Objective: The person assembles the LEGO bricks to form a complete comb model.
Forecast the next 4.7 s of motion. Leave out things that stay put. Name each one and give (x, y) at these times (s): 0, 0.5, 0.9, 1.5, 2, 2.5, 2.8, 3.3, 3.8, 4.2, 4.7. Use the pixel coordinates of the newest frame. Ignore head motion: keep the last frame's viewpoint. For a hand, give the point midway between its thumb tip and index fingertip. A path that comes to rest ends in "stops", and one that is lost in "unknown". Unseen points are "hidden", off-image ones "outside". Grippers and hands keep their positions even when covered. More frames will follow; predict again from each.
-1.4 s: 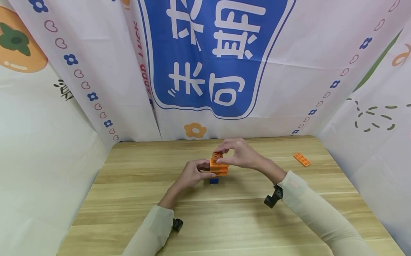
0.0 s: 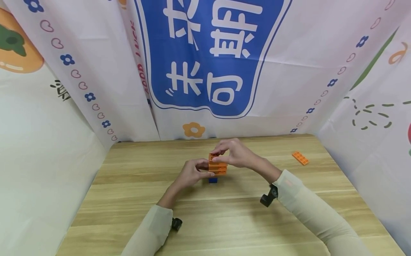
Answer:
right hand: (206, 158) (205, 159) (205, 159) (205, 159) (208, 159) (218, 157) (224, 157) (236, 159) (247, 160) (256, 161) (266, 161)

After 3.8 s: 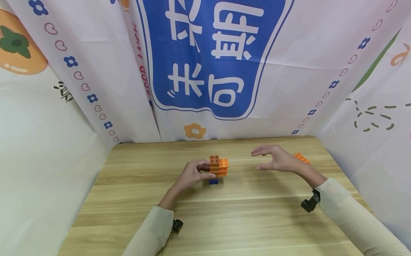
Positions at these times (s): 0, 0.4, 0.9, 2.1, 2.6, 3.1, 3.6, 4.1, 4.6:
flat orange 2x4 LEGO plate: (302, 159) hidden hidden (301, 159) (301, 159) (301, 159) (299, 161) (298, 162) (295, 163)
right hand: (248, 162) (257, 163) (268, 162) (289, 161) (291, 160) (292, 160) (291, 161) (290, 163) (287, 163)

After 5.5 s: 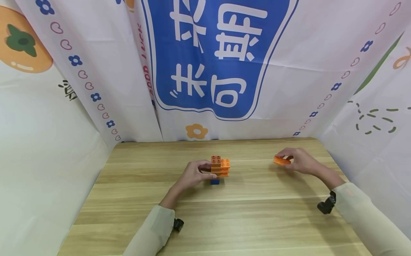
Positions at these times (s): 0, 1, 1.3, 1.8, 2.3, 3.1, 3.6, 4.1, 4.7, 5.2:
flat orange 2x4 LEGO plate: (282, 161) (262, 162) (256, 162) (244, 159) (233, 158) (222, 157) stops
right hand: (273, 161) (254, 163) (247, 163) (235, 161) (225, 160) (213, 159) (210, 159) (209, 159) (209, 159) (216, 159)

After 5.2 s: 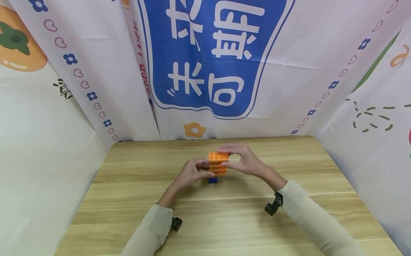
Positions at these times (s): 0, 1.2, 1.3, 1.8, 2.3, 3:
orange and brown LEGO comb assembly with blue handle: (216, 170) (216, 162) (216, 161) (216, 164) (215, 166) (215, 169)
small brown square LEGO brick: (214, 162) (215, 148) (214, 148) (214, 147) (213, 150) (213, 154)
flat orange 2x4 LEGO plate: (218, 156) (219, 143) (219, 142) (218, 143) (217, 147) (217, 151)
left hand: (208, 169) (207, 160) (207, 160) (207, 160) (209, 161) (210, 163)
right hand: (213, 158) (217, 147) (216, 146) (214, 147) (214, 150) (213, 154)

